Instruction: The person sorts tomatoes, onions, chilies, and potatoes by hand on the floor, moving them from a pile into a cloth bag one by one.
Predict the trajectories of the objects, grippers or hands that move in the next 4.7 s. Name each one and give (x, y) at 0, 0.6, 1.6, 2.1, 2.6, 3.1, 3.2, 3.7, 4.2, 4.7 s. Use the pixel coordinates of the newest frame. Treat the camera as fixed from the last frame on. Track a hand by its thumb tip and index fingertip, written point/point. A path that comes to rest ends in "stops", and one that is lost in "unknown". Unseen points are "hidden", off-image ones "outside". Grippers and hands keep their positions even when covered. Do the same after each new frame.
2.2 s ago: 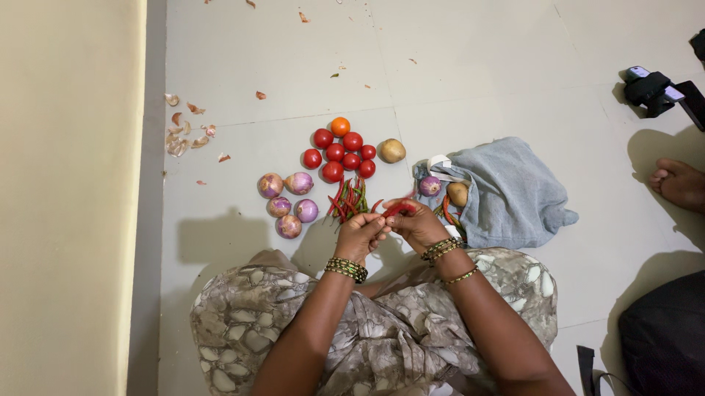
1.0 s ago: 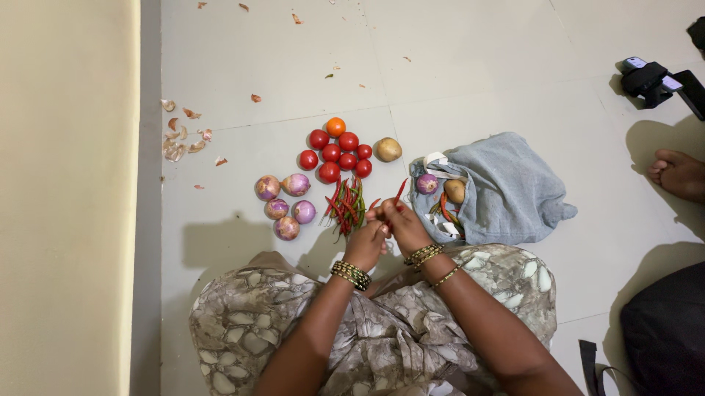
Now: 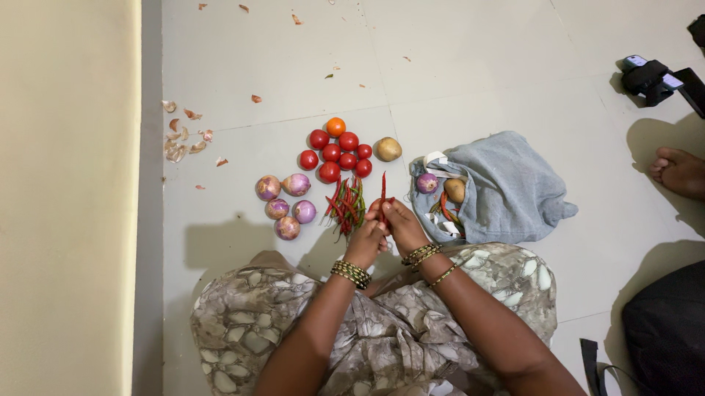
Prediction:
small bunch of red chilies: (383, 200) (384, 205) (391, 213) (387, 197) (398, 218) (386, 204) (388, 210) (349, 209) hidden hidden
purple onion: (426, 183) (426, 183) (426, 183) (426, 183) (426, 183) (426, 183) (426, 183) (426, 183) (421, 178) (368, 217)
left hand: (382, 224)/(386, 235) (377, 222)/(382, 232) (380, 229)/(381, 240) (379, 224)/(382, 233) (388, 236)/(388, 246) (377, 226)/(377, 236) (379, 228)/(377, 238) (351, 220)/(349, 229) (362, 216)/(354, 215) (357, 203)/(371, 214)
right hand: (389, 206)/(376, 213) (403, 194)/(399, 189) (427, 182)/(410, 187) (380, 206)/(371, 219) (412, 183)/(402, 196) (381, 202)/(373, 209) (387, 199)/(380, 208) (428, 184)/(438, 173) (411, 184)/(429, 168) (364, 225)/(367, 199)

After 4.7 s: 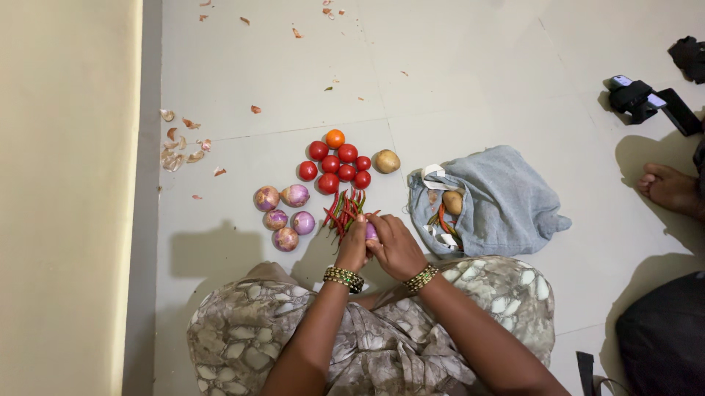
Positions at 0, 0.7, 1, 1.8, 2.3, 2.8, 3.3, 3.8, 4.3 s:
left hand: (358, 217)/(372, 229) (378, 228)/(366, 219) (356, 216)/(361, 222) (373, 225)/(365, 220) (371, 225)/(366, 221) (379, 228)/(369, 214) (359, 220)/(359, 221) (383, 230)/(375, 216) (355, 213)/(358, 216)
right hand: (366, 240)/(370, 213) (385, 215)/(373, 233) (367, 234)/(371, 215) (382, 219)/(372, 227) (379, 222)/(371, 219) (386, 215)/(374, 234) (368, 233)/(369, 216) (389, 212)/(380, 240) (365, 235)/(369, 214)

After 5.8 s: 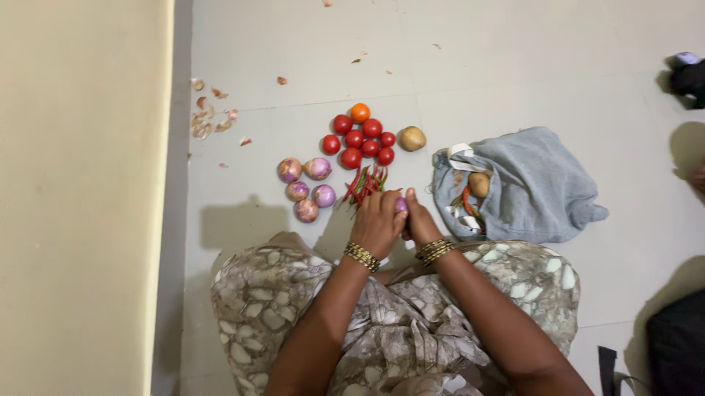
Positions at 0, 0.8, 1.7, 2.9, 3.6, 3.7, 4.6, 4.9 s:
purple onion: (400, 206) (385, 202) (376, 206) (393, 213) hidden hidden hidden hidden
left hand: (405, 213)/(397, 194) (382, 199)/(380, 193) (372, 193)/(373, 199) (402, 218)/(390, 192) (307, 191)/(279, 186) (308, 194)/(278, 189) (310, 186)/(282, 168) (330, 188)/(305, 166)
right hand: (414, 189)/(402, 218) (391, 201)/(389, 189) (379, 211)/(382, 192) (405, 189)/(395, 210) (425, 232)/(427, 217) (452, 209)/(454, 195) (468, 196)/(477, 194) (473, 189)/(482, 191)

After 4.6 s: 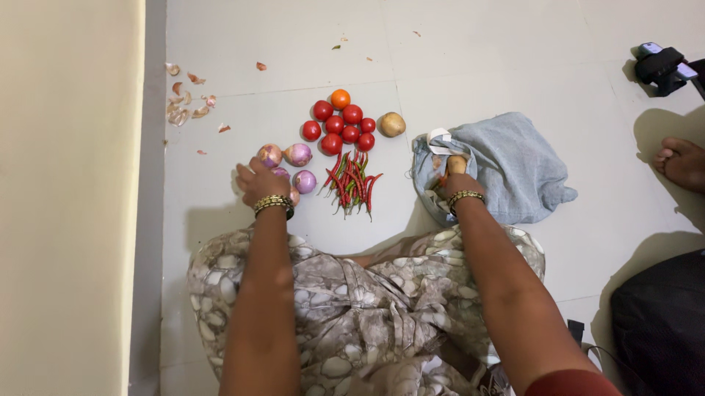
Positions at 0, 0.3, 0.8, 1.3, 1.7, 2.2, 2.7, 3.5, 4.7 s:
green and red chili pair: hidden hidden (459, 163) (383, 186) (380, 186) (378, 186) (381, 184) (376, 189) (392, 199)
left hand: (283, 177)/(255, 160) (301, 179)/(277, 157) (352, 199)/(341, 181) (371, 207)/(369, 210) (375, 205)/(379, 208) (377, 205)/(380, 213) (375, 206)/(375, 217) (376, 206)/(377, 217) (383, 217)/(382, 226)
right hand: (440, 188)/(450, 187) (445, 182)/(455, 184) (450, 160)/(447, 160) (379, 188)/(373, 194) (380, 184)/(368, 188) (373, 189)/(361, 192) (375, 188)/(368, 195) (380, 185)/(366, 194) (403, 173)/(386, 184)

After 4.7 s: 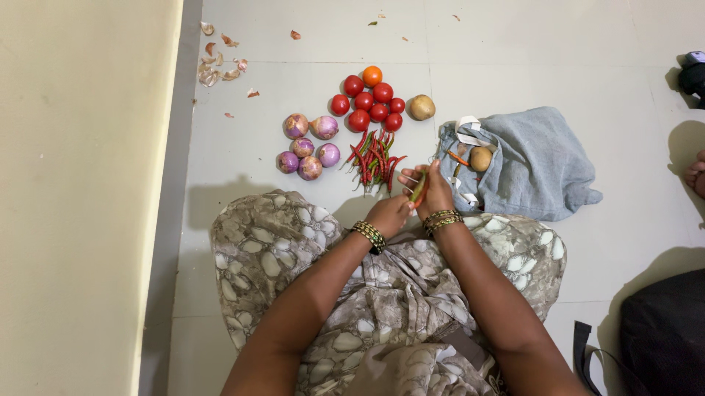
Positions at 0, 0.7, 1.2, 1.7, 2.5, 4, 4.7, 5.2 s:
green and red chili pair: (421, 187) (402, 172) (398, 170) (403, 181) (376, 174) hidden hidden hidden
potato: (480, 158) (480, 158) (480, 158) (480, 158) (481, 166) (410, 170) (400, 165) (403, 170)
left hand: (410, 204)/(406, 213) (399, 189)/(395, 198) (393, 187)/(397, 186) (396, 198)/(393, 202) (378, 186)/(368, 183) (418, 181)/(403, 161) (398, 166)/(398, 166) (405, 173)/(401, 164)
right hand: (437, 162)/(418, 171) (409, 177)/(402, 181) (402, 178)/(392, 184) (430, 162)/(424, 165) (478, 181)/(481, 166) (432, 166)/(412, 182) (416, 167)/(403, 167) (414, 169)/(404, 176)

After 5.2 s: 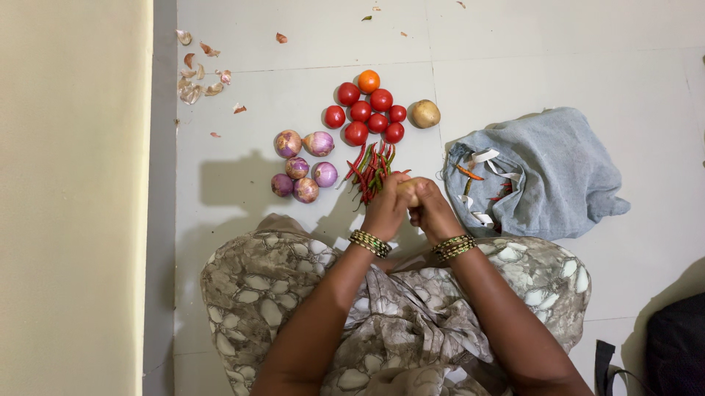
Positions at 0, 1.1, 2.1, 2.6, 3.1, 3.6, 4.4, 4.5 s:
left hand: (410, 189)/(406, 176) (407, 186)/(402, 176) (421, 200)/(412, 175) (389, 174)/(395, 182) (420, 202)/(410, 179) (391, 178)/(390, 183) (412, 195)/(402, 180) (404, 185)/(398, 177)
right hand: (421, 182)/(410, 188) (417, 185)/(412, 182) (435, 174)/(418, 190) (399, 199)/(405, 171) (430, 176)/(418, 195) (392, 214)/(397, 181) (421, 181)/(409, 191) (413, 188)/(407, 181)

